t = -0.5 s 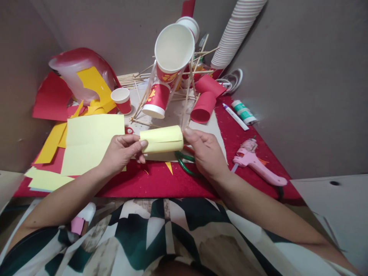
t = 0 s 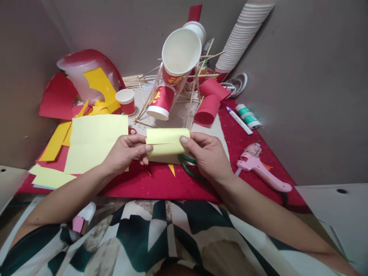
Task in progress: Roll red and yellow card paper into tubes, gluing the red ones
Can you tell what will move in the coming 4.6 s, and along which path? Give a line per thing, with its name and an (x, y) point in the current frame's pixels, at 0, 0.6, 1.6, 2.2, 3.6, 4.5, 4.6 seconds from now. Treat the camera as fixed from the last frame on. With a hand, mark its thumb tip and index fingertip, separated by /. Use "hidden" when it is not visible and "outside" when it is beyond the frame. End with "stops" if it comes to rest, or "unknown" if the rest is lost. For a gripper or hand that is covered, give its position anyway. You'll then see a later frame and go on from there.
pale yellow card paper roll: (168, 142) (169, 142) (169, 140) (168, 141) (161, 136) (163, 141) (164, 140)
left hand: (155, 150)/(152, 146) (155, 143)/(156, 145) (156, 143)/(151, 147) (153, 144)/(153, 146) (151, 138)/(145, 137) (154, 146)/(151, 145) (155, 146)/(150, 145)
right hand: (179, 138)/(174, 140) (179, 137)/(175, 140) (178, 137)/(175, 131) (176, 138)/(175, 134) (178, 139)/(182, 148) (175, 140)/(175, 146) (175, 141)/(172, 145)

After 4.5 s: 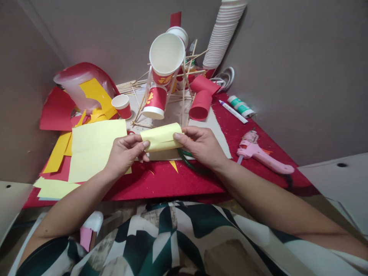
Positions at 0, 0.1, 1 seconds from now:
right hand: (172, 135)/(173, 143) (172, 136)/(171, 142) (170, 139)/(166, 136)

